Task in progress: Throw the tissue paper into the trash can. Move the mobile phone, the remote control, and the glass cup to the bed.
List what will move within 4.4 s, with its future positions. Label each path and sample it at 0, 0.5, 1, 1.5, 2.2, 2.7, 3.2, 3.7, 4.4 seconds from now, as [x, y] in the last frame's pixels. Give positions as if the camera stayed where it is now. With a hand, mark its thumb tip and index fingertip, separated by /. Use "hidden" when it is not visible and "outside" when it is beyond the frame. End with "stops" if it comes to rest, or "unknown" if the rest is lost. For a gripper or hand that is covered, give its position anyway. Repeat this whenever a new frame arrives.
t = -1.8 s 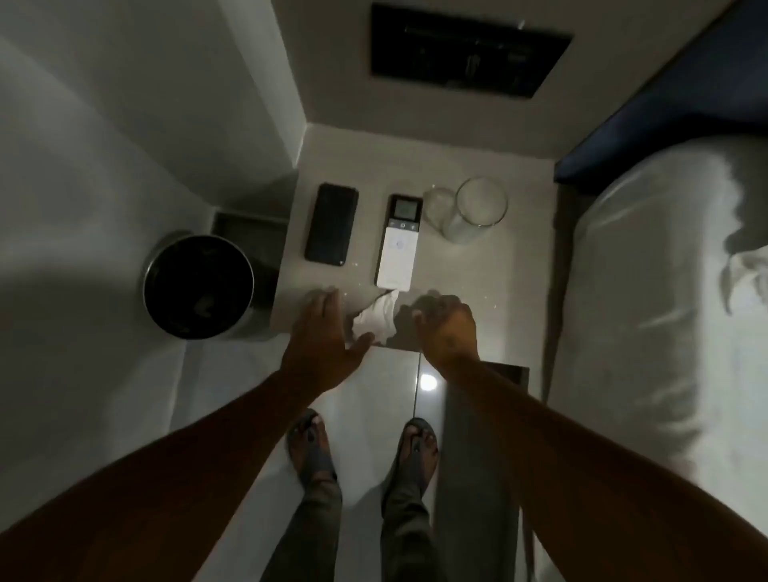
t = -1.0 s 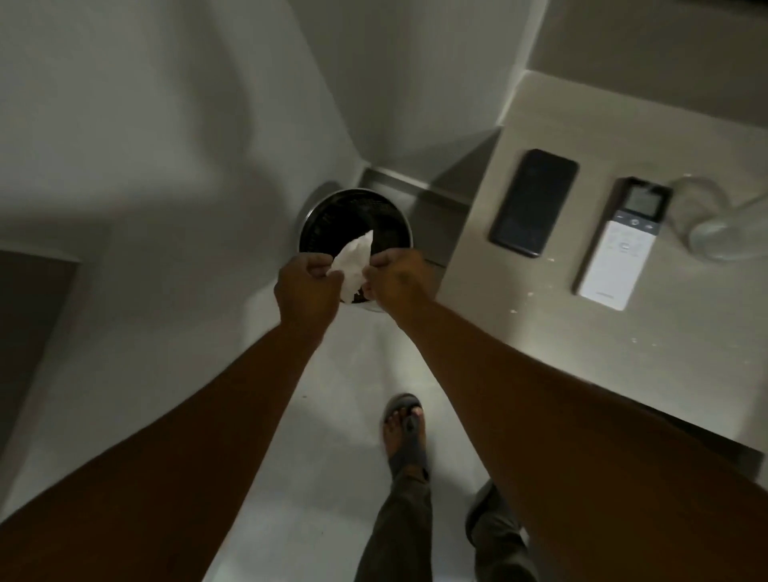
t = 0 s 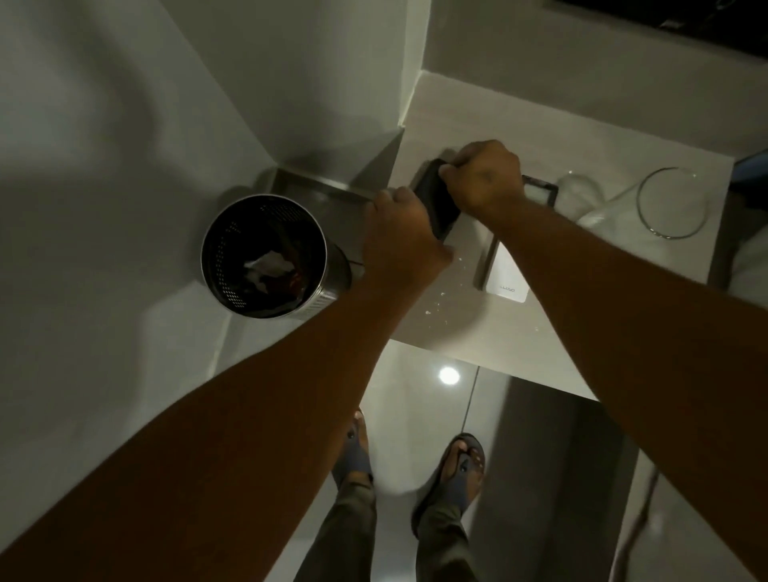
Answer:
black mobile phone: [437, 199] outside outside outside stops
white remote control: [516, 258] [516, 258] [516, 258] [516, 258] [511, 248] outside outside outside outside
left hand: [449, 249]/[407, 204] outside outside [528, 329]/[475, 285] [546, 305]/[480, 278] outside outside [566, 355]/[552, 302] [666, 252]/[667, 181]
right hand: [444, 163]/[448, 166] outside outside [630, 286]/[625, 280] [530, 265]/[520, 265] outside outside [746, 479]/outside [616, 233]/[641, 217]

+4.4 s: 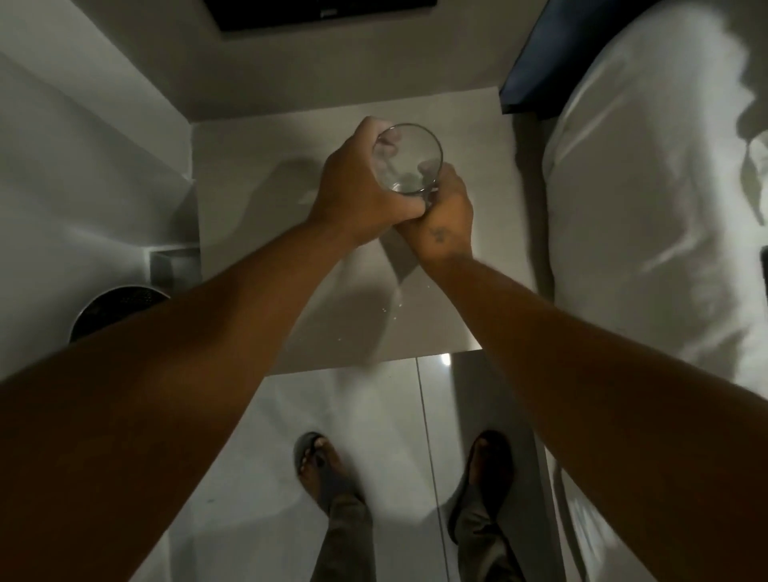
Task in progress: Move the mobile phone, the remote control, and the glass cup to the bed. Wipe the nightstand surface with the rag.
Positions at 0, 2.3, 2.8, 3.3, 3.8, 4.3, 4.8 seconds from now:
clear glass cup: [407, 166] outside outside hidden hidden hidden hidden
orange-red rag: hidden outside [588, 305] [502, 296] [487, 263] [398, 191] [493, 194]
right hand: [398, 200]/[418, 176] outside [620, 373]/[635, 353] [505, 345]/[522, 340] [452, 259]/[473, 221] [366, 209]/[368, 171] [468, 182]/[489, 150]

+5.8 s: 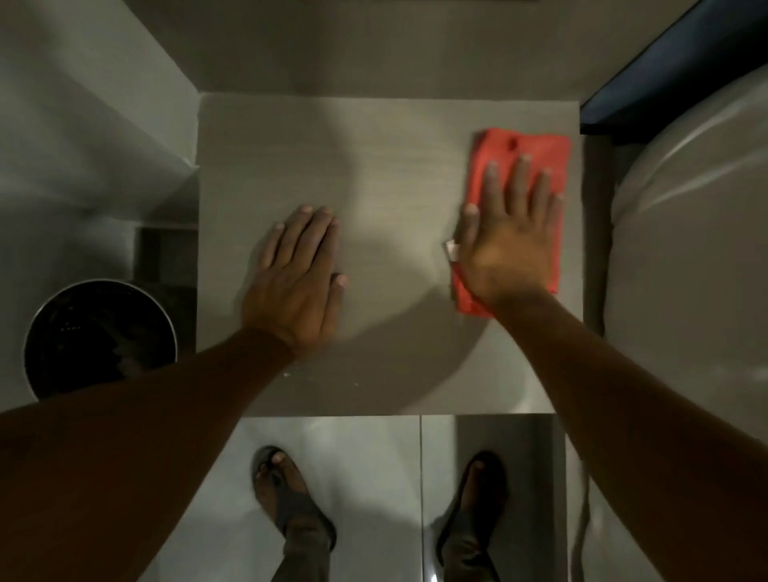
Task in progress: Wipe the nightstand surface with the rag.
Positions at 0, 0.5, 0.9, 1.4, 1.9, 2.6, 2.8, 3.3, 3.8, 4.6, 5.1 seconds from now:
orange-red rag: [510, 218] [414, 217] [415, 216] [227, 187] [237, 295] [490, 374] [483, 373] [229, 377] [520, 378] [251, 368] [254, 211]
left hand: [340, 272]/[328, 217] [339, 274]/[329, 222] [433, 209]/[414, 156] [273, 170]/[263, 117] [287, 293]/[293, 239] [531, 404]/[543, 349] [520, 391]/[531, 336] [269, 360]/[251, 311] [563, 398]/[562, 346] [292, 334]/[281, 282] [294, 193]/[275, 140]
right hand: [472, 204]/[502, 163] [491, 184]/[506, 150] [491, 191]/[504, 151] [491, 189]/[505, 149] [490, 188]/[507, 148] [493, 188]/[510, 148] [492, 187]/[508, 147] [494, 189]/[512, 149] [492, 189]/[508, 149] [490, 187]/[508, 145] [496, 188]/[514, 149]

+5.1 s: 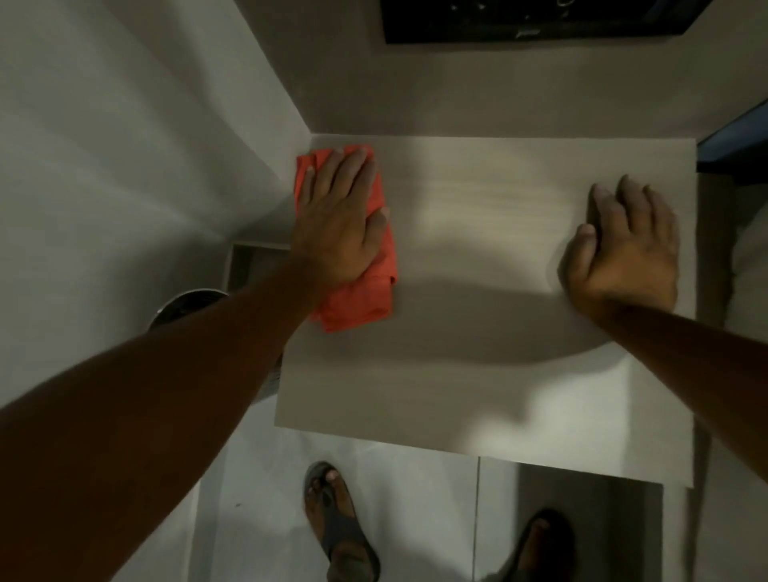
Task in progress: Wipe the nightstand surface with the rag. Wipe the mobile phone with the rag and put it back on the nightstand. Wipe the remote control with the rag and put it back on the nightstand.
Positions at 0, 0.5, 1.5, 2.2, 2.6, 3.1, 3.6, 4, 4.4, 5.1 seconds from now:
black mobile phone: hidden hidden outside [518, 374] [385, 329] [392, 345] [393, 339] [393, 334] [335, 257] [340, 262]
orange-red rag: [347, 238] [502, 390] [542, 444] [542, 444] [481, 393] [412, 368] [418, 373] [466, 385] [501, 385] [522, 364]
left hand: [383, 222]/[370, 174] [539, 375]/[539, 310] outside [475, 337]/[542, 350] [360, 315]/[414, 318] [397, 357]/[430, 347] [401, 361]/[441, 352] [397, 300]/[407, 298] [372, 276]/[327, 266] outside/[647, 342]
right hand: [591, 226]/[612, 186] [585, 229]/[607, 187] outside [630, 313]/[606, 305] [451, 371]/[477, 327] [405, 323]/[416, 283] [401, 331]/[408, 287] [471, 356]/[477, 323] [492, 334]/[499, 318] outside

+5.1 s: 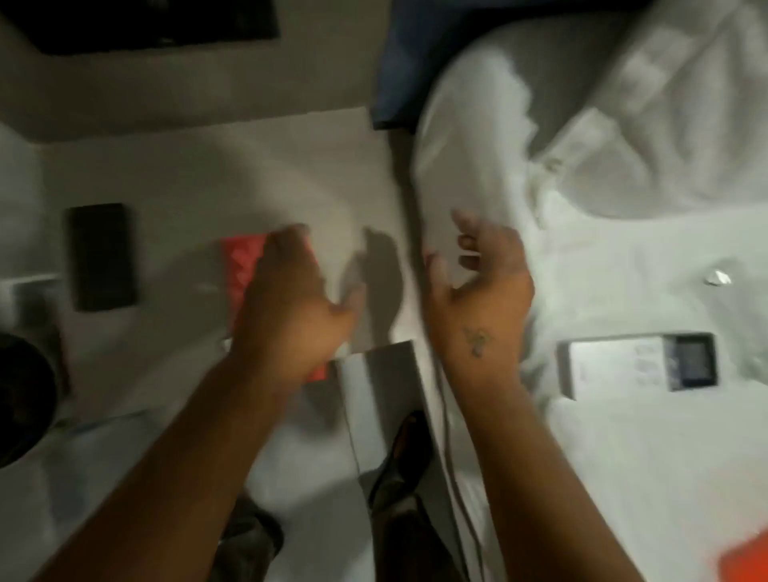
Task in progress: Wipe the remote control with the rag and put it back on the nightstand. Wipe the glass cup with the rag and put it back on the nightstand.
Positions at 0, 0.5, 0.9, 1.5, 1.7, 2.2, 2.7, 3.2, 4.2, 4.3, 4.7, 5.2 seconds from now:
white remote control: [642, 365] [636, 356] [441, 316] [141, 302] [172, 292] [183, 280] [193, 267] [182, 243] [187, 247] stops
clear glass cup: [738, 302] [738, 302] [738, 302] hidden hidden hidden hidden hidden [737, 299] [723, 299] [671, 270] [225, 276]
orange-red rag: [258, 294] [258, 294] [258, 294] [257, 309] [214, 332] [178, 358] [233, 360] [301, 326] [380, 327] [380, 327] [380, 327] [302, 318]
left hand: [358, 282]/[297, 240] [627, 397]/[621, 333] [388, 260]/[432, 264] [116, 301]/[167, 291] [163, 304]/[207, 303] unknown
right hand: [438, 253]/[455, 212] [692, 332]/[676, 336] [478, 190]/[469, 229] [239, 305]/[248, 266] [204, 312]/[208, 283] [158, 363]/[171, 315] [238, 331]/[247, 291] [292, 300]/[298, 292] [752, 339]/outside [733, 345]/outside [639, 316]/[725, 259] [283, 326]/[316, 287]

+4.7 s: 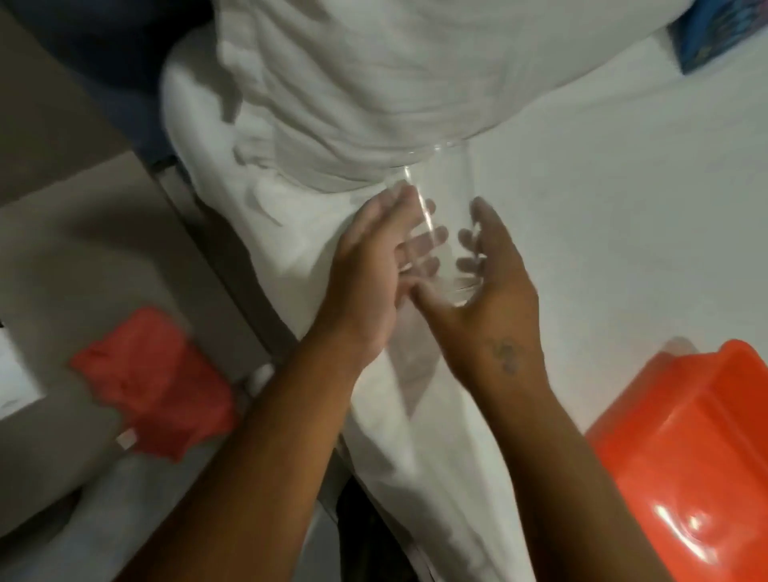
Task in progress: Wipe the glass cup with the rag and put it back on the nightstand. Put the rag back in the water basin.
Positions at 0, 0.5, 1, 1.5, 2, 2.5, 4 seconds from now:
clear glass cup: [439, 223] outside outside outside outside [5, 292] hidden
orange-red rag: [156, 382] [143, 383] [90, 397] [60, 369] [119, 379] [165, 414] [722, 502]
left hand: [376, 202]/[390, 197] outside/[8, 351] outside/[50, 350] outside/[91, 318] [101, 325]/[97, 316] [99, 290]/[33, 274] [696, 536]/[672, 488]
right hand: [384, 285]/[443, 206] [121, 398]/[153, 345] [65, 370]/[80, 341] [55, 332]/[58, 301] [119, 296]/[53, 324] [146, 358]/[125, 379] [712, 466]/[714, 465]

